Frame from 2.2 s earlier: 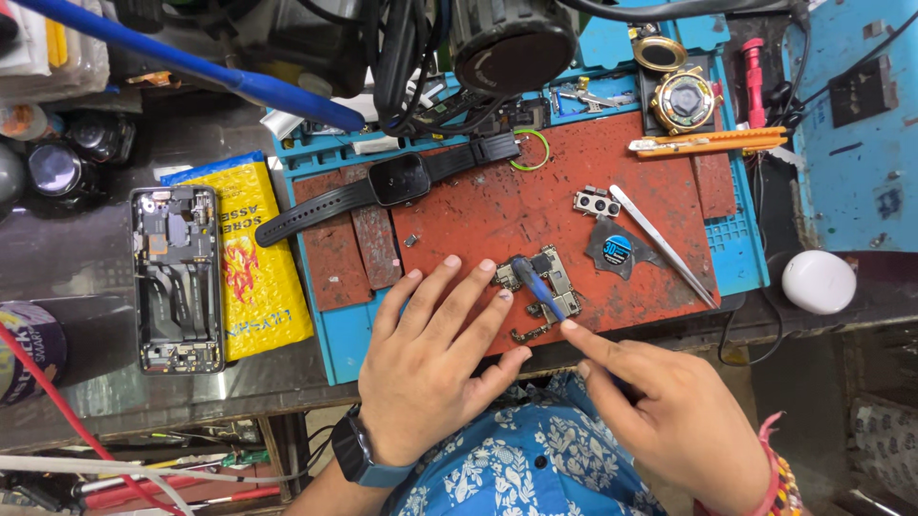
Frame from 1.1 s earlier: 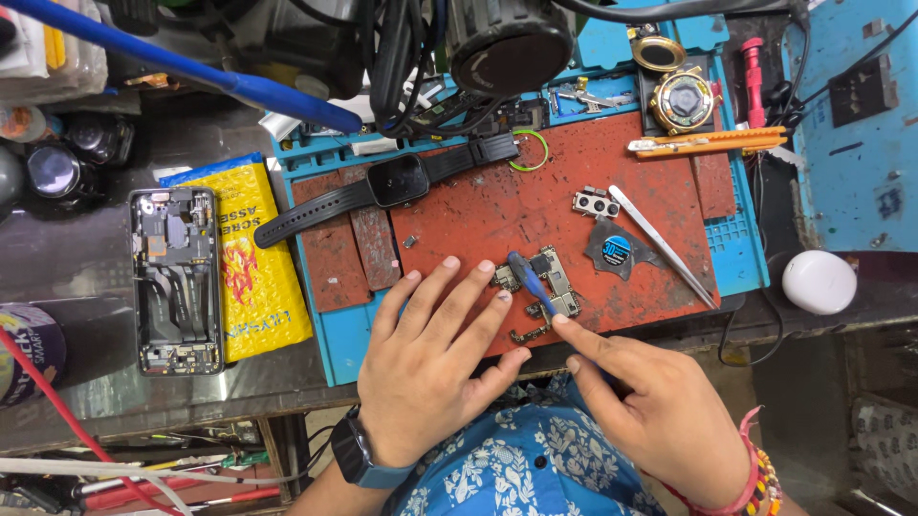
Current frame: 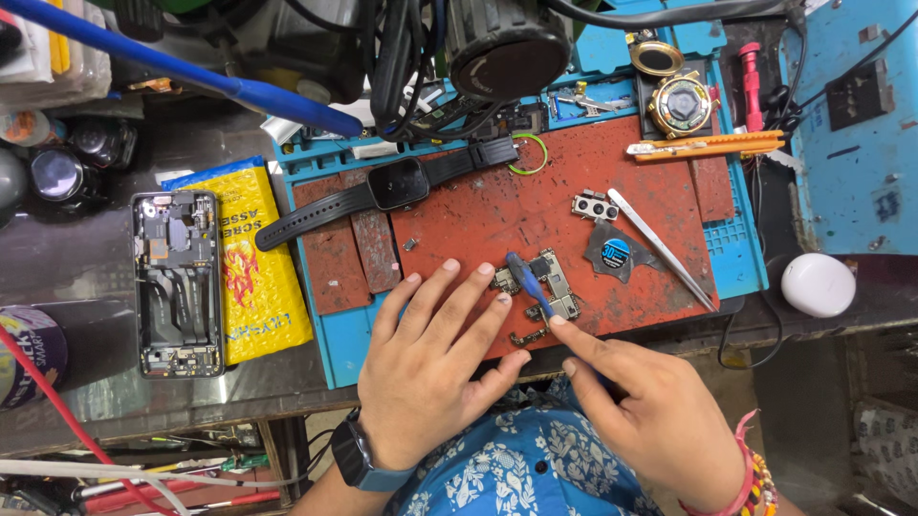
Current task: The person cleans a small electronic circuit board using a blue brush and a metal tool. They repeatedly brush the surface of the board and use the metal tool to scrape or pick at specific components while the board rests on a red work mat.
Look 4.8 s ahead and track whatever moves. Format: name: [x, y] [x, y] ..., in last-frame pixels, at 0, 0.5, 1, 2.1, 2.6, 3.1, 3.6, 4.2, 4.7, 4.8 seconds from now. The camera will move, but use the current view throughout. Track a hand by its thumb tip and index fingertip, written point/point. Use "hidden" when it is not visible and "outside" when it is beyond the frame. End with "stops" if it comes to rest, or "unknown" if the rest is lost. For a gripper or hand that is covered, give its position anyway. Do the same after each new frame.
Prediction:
blue toothbrush: [546, 308] [548, 311] [546, 313] [554, 317] [549, 321] [549, 325] [537, 315] [541, 324] [538, 320] [553, 342]
right hand: [570, 371]/[554, 314] [577, 377]/[558, 321] [574, 377]/[554, 318] [578, 386]/[563, 325] [572, 387]/[558, 329] [577, 394]/[555, 329] [563, 381]/[545, 327] [570, 391]/[549, 330] [563, 386]/[544, 331] [592, 406]/[568, 349]

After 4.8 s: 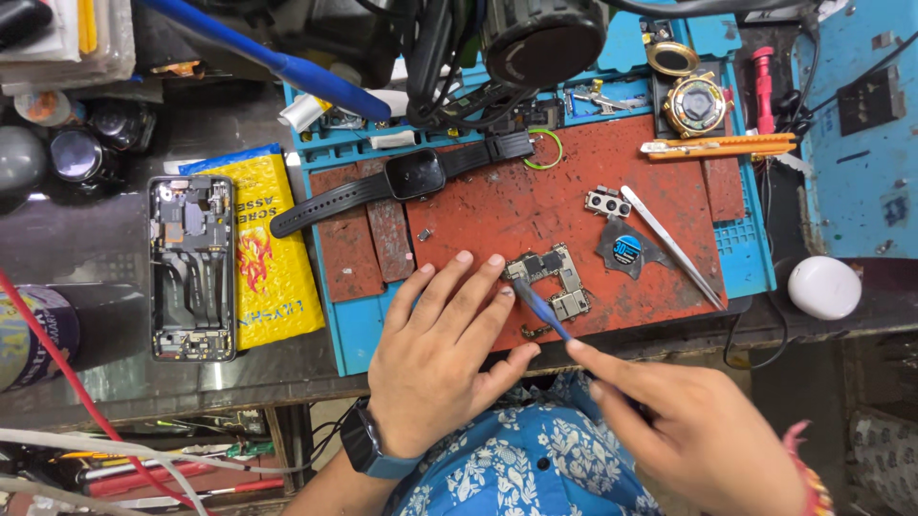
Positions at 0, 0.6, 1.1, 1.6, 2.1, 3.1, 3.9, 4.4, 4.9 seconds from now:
blue toothbrush: [562, 333] [560, 319] [553, 299] [562, 304] [596, 339] [591, 340] [607, 322] [670, 266] [645, 229]
left hand: [529, 348]/[504, 289] [529, 348]/[510, 286] [527, 350]/[510, 287] [527, 347]/[511, 287] [541, 345]/[510, 266] [542, 340]/[510, 264] [545, 336]/[516, 268] [546, 342]/[517, 275] [547, 344]/[522, 278]
right hand: [600, 397]/[577, 340] [589, 380]/[567, 322] [588, 369]/[561, 306] [598, 366]/[577, 313] [620, 401]/[610, 340] [616, 398]/[603, 342] [621, 364]/[615, 305] [657, 309]/[683, 251] [686, 284]/[715, 240]

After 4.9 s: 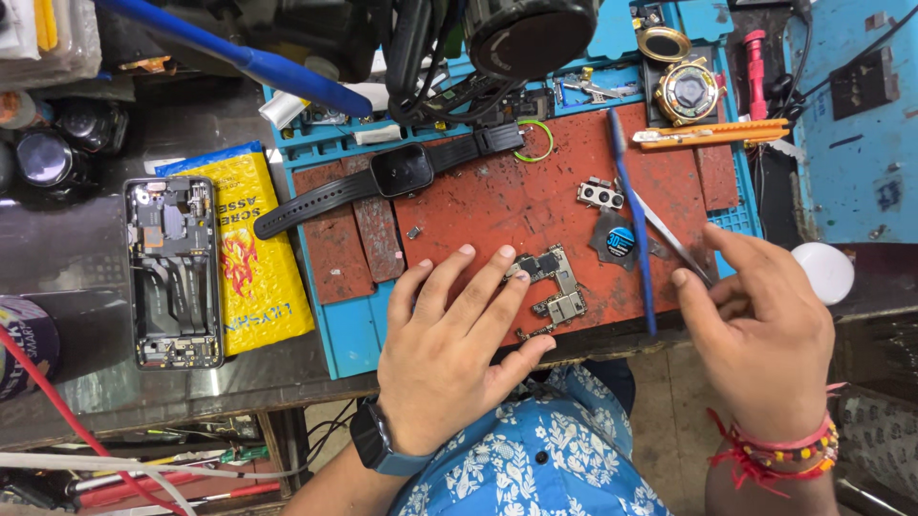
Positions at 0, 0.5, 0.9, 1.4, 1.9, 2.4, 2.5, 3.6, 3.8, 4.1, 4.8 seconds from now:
blue toothbrush: [637, 221] [637, 221] [637, 221] [637, 221] [637, 221] [637, 221] [637, 221] [637, 221] [637, 221] [637, 221] [680, 295]
metal tweezers: [671, 239] [675, 226] [721, 244] [751, 292] [773, 346] [777, 337] [772, 324] [678, 217] [679, 231] stops
right hand: [682, 278]/[710, 233] [693, 271]/[713, 232] [729, 279]/[741, 235] [739, 330]/[724, 299] [715, 330]/[737, 331] [722, 320]/[747, 332] [731, 305]/[751, 309] [680, 248]/[696, 209] [651, 259]/[663, 231] [629, 266]/[655, 227] [700, 341]/[686, 298]

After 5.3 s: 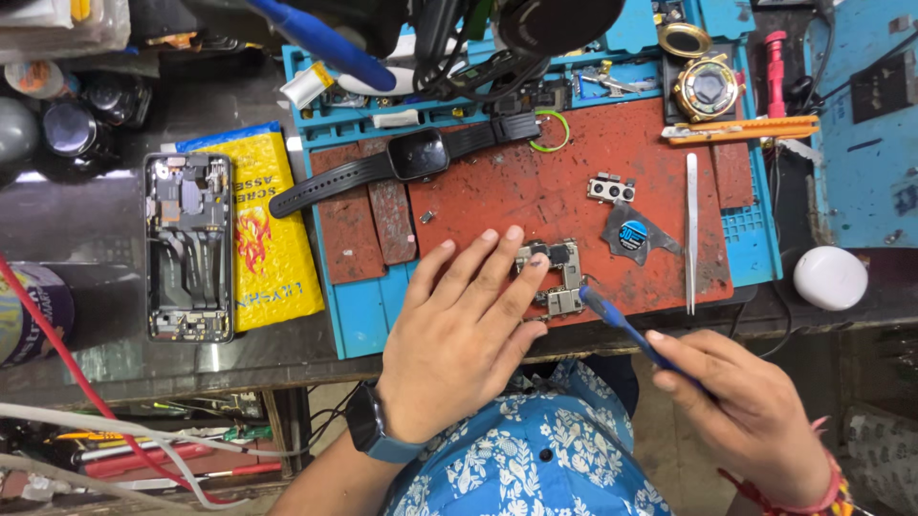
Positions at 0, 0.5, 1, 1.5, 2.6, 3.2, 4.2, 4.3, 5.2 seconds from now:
blue toothbrush: [650, 351] [605, 306] [595, 297] [599, 294] [631, 280] [617, 328] [594, 329] stops
left hand: [537, 328]/[538, 259] [500, 317]/[528, 254] [501, 316]/[528, 252] [502, 315]/[528, 249] [526, 315]/[522, 243] [528, 318]/[535, 253] [525, 329]/[541, 269] [527, 330]/[542, 270] [533, 322]/[540, 273]
right hand: [661, 383]/[655, 333] [660, 348]/[629, 304] [649, 334]/[611, 292] [657, 330]/[612, 289] [652, 314]/[641, 271] [588, 339]/[590, 288] [581, 331]/[571, 278] stops

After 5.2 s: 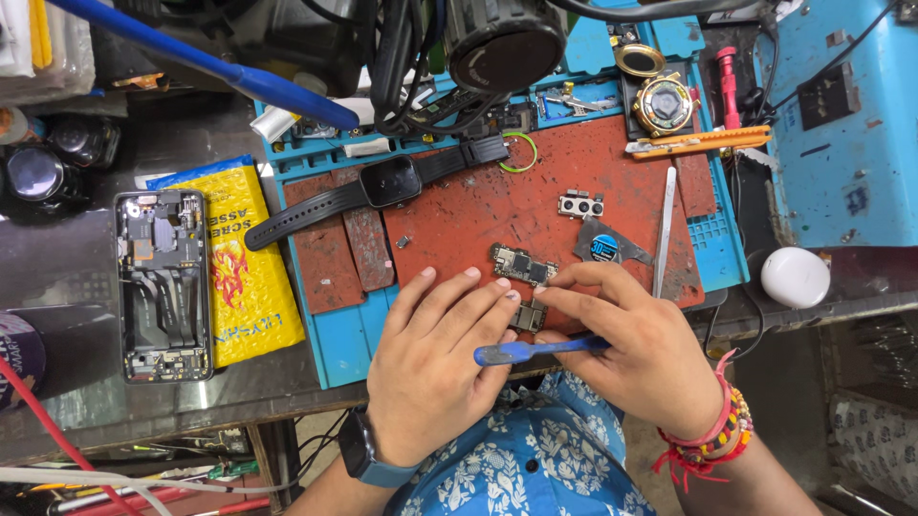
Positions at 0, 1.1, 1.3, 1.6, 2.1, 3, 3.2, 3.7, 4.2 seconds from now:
blue toothbrush: [572, 345] [576, 348] [577, 348] [580, 349] [579, 346] [573, 384] [578, 392] [613, 360] [655, 317]
left hand: [509, 340]/[512, 292] [509, 341]/[515, 298] [510, 344]/[516, 301] [511, 342]/[517, 299] [510, 342]/[516, 300] [522, 335]/[501, 287] [506, 333]/[499, 272] [519, 334]/[490, 267] [543, 361]/[493, 273]
right hand: [552, 348]/[542, 297] [542, 344]/[543, 280] [543, 344]/[543, 283] [542, 345]/[544, 284] [545, 346]/[544, 283] [569, 402]/[565, 342] [572, 412]/[563, 367] [610, 387]/[612, 332] [657, 357]/[667, 302]

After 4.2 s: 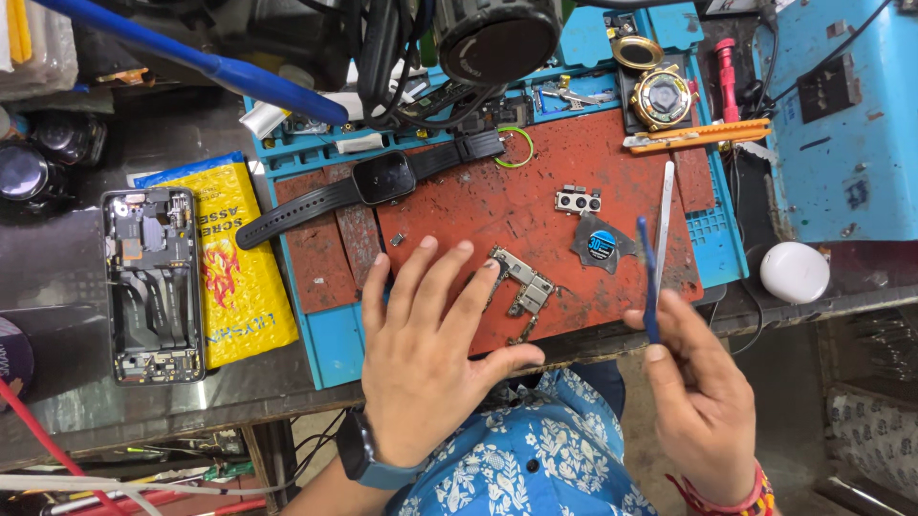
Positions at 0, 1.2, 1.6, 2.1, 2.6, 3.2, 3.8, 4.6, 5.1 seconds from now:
blue toothbrush: [651, 312] [596, 336] [593, 336] [604, 336] [598, 333] [595, 343] [586, 344] [566, 306] [568, 307]
right hand: [653, 353]/[663, 297] [608, 368]/[602, 323] [603, 369]/[597, 323] [611, 369]/[609, 320] [607, 370]/[607, 317] [603, 375]/[600, 323] [597, 376]/[592, 329] [604, 363]/[583, 310] [609, 363]/[580, 306]

